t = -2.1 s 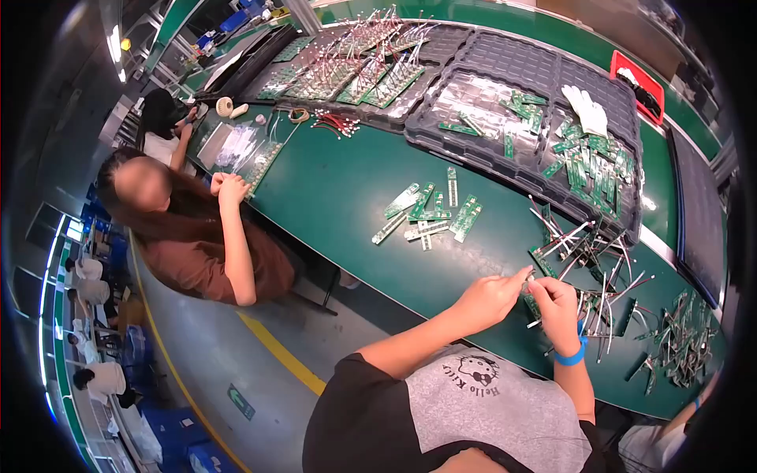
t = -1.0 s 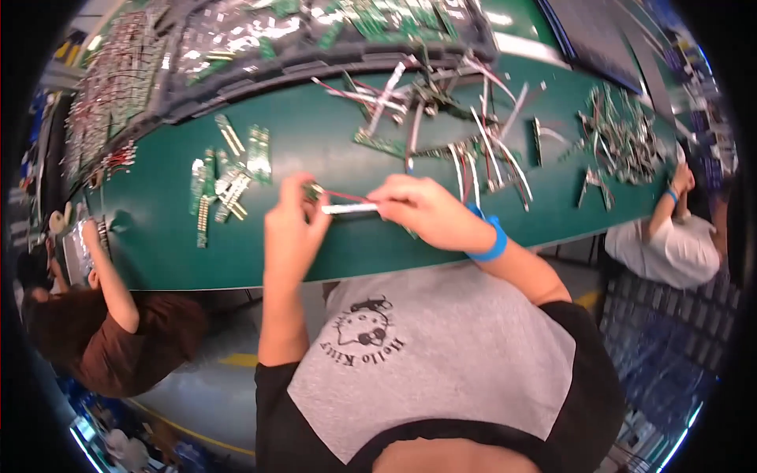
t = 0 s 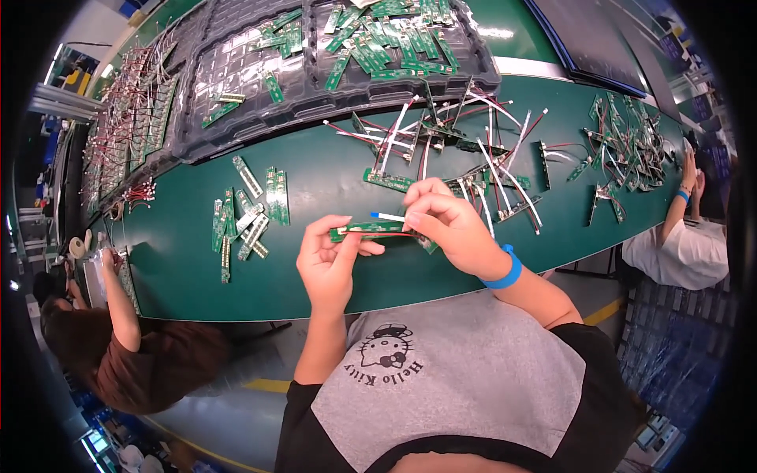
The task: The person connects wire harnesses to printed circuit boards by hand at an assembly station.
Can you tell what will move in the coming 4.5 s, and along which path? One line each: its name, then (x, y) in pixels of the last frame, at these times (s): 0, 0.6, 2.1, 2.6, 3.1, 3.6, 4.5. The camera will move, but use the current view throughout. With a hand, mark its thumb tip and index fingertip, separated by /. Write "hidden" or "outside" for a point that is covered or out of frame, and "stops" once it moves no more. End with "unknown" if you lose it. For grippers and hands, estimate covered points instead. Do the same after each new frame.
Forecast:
green circuit board: (364, 232) (381, 227) (382, 231) (381, 236) (484, 148) hidden hidden
circuit board with wire harness: (423, 240) (441, 254) hidden (439, 264) (505, 229) hidden hidden
circuit board with wire harness: (518, 208) (518, 208) (518, 208) (518, 208) (516, 206) (515, 205) (539, 171)
left hand: (354, 234)/(344, 217) (364, 230)/(370, 215) (367, 235)/(372, 215) (373, 238)/(374, 221) (332, 226)/(316, 212) (260, 216)/(246, 226) (231, 228)/(220, 233)

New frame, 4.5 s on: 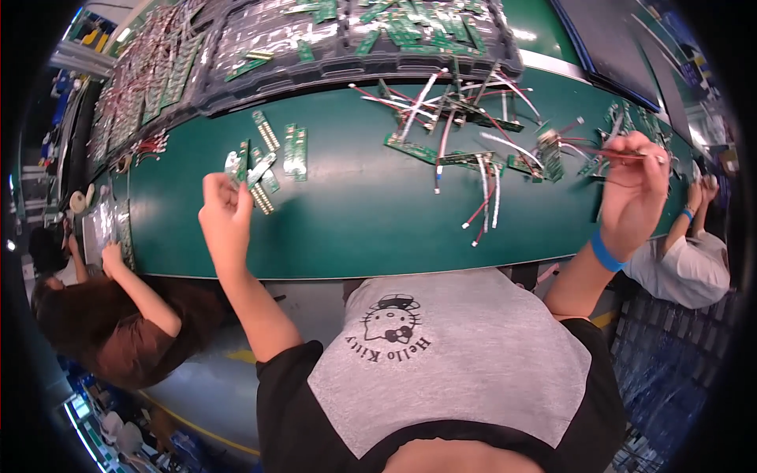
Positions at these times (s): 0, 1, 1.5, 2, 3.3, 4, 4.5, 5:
green circuit board: (233, 168) (417, 198) (420, 190) (424, 199) (403, 211) (413, 213) stops
circuit board with wire harness: (551, 156) (479, 235) (479, 238) (479, 240) (456, 223) (468, 236) (468, 242) (468, 244)
left hand: (242, 183)/(230, 188) (408, 220)/(406, 177) (409, 210)/(416, 180) (417, 218)/(424, 185) (403, 209)/(399, 189) (407, 213)/(400, 194) (405, 212)/(411, 195) unknown
right hand: (653, 160)/(645, 153) (446, 192)/(426, 205) (438, 196)/(427, 207) (439, 194)/(443, 220) (487, 214)/(482, 211) (452, 212)/(448, 219) (449, 216)/(446, 227) (448, 219)/(444, 228)

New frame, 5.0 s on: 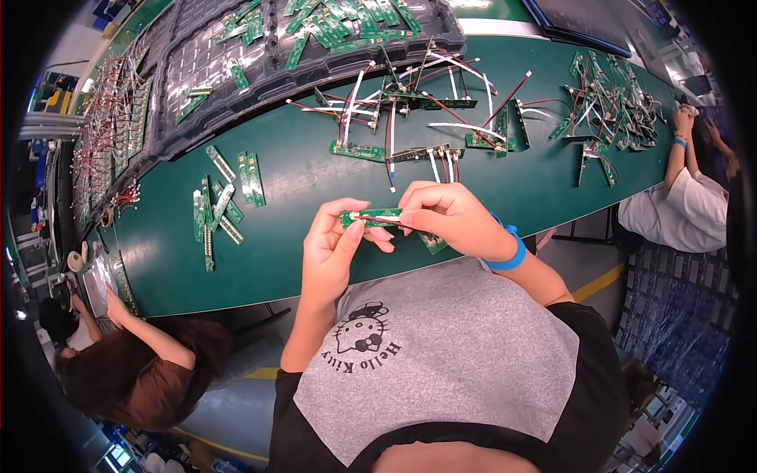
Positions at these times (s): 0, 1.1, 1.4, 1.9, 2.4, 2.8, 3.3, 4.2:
green circuit board: (373, 218) (374, 218) (374, 218) (375, 218) (386, 211) hidden hidden hidden
circuit board with wire harness: (432, 240) (433, 241) (432, 239) (431, 239) (441, 237) (607, 125) hidden hidden
circuit board with wire harness: (485, 142) (485, 142) (485, 142) (485, 142) (485, 142) (485, 142) (489, 123) (433, 228)
right hand: (405, 218)/(404, 228) (406, 218)/(405, 227) (405, 216)/(407, 226) (403, 217)/(404, 225) (424, 212)/(426, 218) (612, 106)/(614, 99) (513, 65)/(492, 65) (428, 159)/(410, 179)

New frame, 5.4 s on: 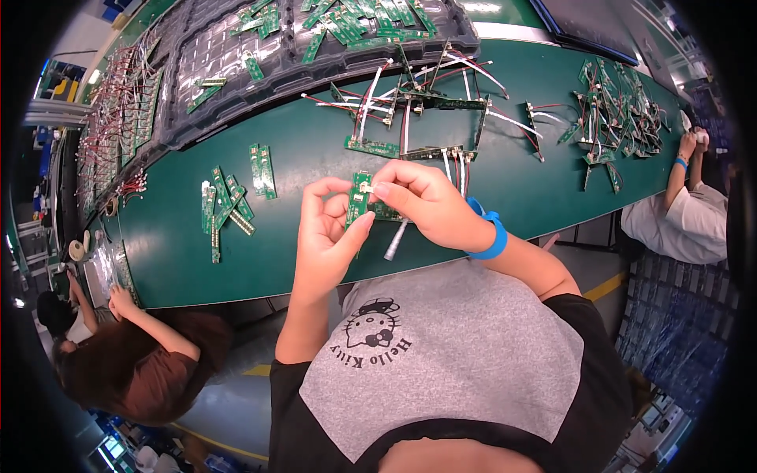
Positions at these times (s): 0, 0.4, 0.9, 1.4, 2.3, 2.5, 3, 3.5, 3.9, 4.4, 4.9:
green circuit board: (358, 199) (362, 191) (370, 190) (368, 203) (371, 221) (363, 218) (382, 230) (375, 213) stops
circuit board with wire harness: (389, 213) (396, 214) (399, 213) (401, 213) (406, 212) (406, 204) (444, 178) (403, 165) stops
left hand: (370, 220)/(352, 194) (363, 214)/(356, 177) (371, 215)/(365, 179) (371, 220)/(366, 186) (359, 202)/(373, 197) (344, 198)/(364, 195) (370, 229)/(368, 219) (352, 220)/(363, 208) (361, 224)/(371, 212) stops
right hand: (378, 190)/(372, 201) (377, 195)/(381, 201) (383, 193)/(393, 198) (377, 199)/(386, 205) (404, 194)/(400, 186) (423, 224)/(396, 217) (414, 223)/(405, 213) (406, 217)/(408, 213) (401, 215)/(407, 211) stops

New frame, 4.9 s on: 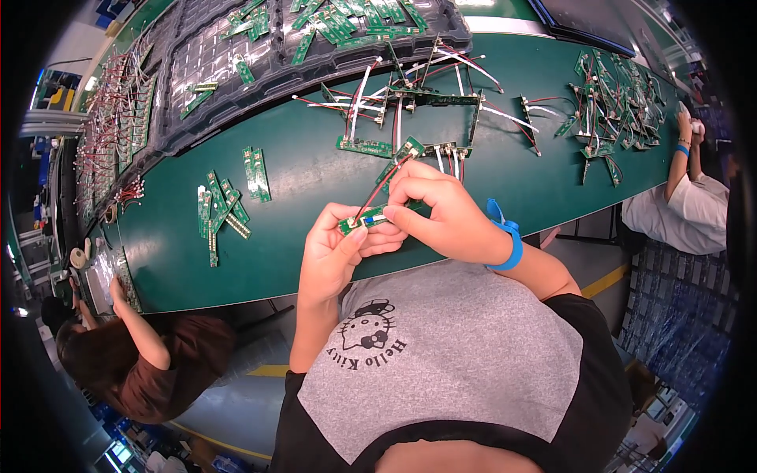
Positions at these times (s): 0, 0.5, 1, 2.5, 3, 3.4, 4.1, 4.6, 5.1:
green circuit board: (367, 219) (359, 223) (436, 192) hidden hidden hidden hidden hidden hidden
circuit board with wire harness: (401, 161) (400, 165) (469, 157) hidden hidden hidden hidden hidden hidden
green circuit board: (250, 173) (250, 173) (250, 173) (268, 171) (269, 168) (267, 166) (337, 195) (383, 193) (386, 197)
circuit board with wire harness: hidden hidden hidden (451, 155) (437, 174) (424, 189) (410, 177) (434, 215) (437, 222)
left hand: (359, 227)/(365, 212) (363, 222)/(361, 214) (398, 202)/(392, 180) (265, 159)/(246, 165) (285, 155)/(259, 156) (280, 169)/(267, 173) (351, 198)/(338, 189) (392, 213)/(390, 183) (394, 220)/(392, 180)
right hand: (392, 214)/(400, 212) (384, 224)/(390, 221) (471, 185)/(474, 184) (457, 136)/(450, 124) (438, 139)/(421, 144) (411, 172)/(394, 174) (398, 191)/(387, 195) (402, 195)/(397, 196) (396, 195)/(401, 205)

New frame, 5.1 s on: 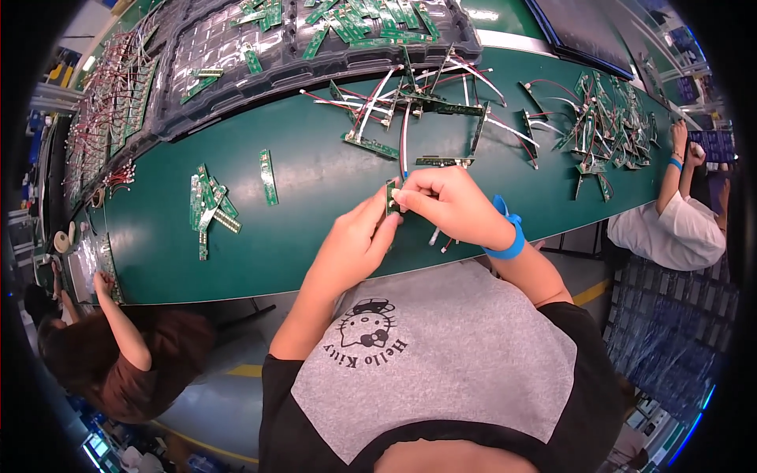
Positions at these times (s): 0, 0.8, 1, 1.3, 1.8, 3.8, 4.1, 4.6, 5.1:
green circuit board: (393, 199) (377, 213) (377, 215) (392, 223) (388, 212) (387, 217) (386, 217) (384, 216) (404, 205)
circuit board with wire harness: (440, 227) (427, 204) (423, 181) (439, 176) (418, 182) (402, 193) (402, 194) (402, 182) (424, 171)
left hand: (396, 223)/(397, 184) (374, 195)/(385, 195) (373, 199)/(384, 199) (381, 221)/(379, 213) (371, 212)/(376, 213) unknown
right hand: (401, 198)/(405, 209) (441, 215)/(417, 202) (431, 216)/(408, 202) (433, 218)/(420, 205) (435, 241)/(434, 233) (414, 218)/(418, 214) (413, 218)/(418, 215) (408, 218)/(415, 217) (432, 213)/(436, 209)

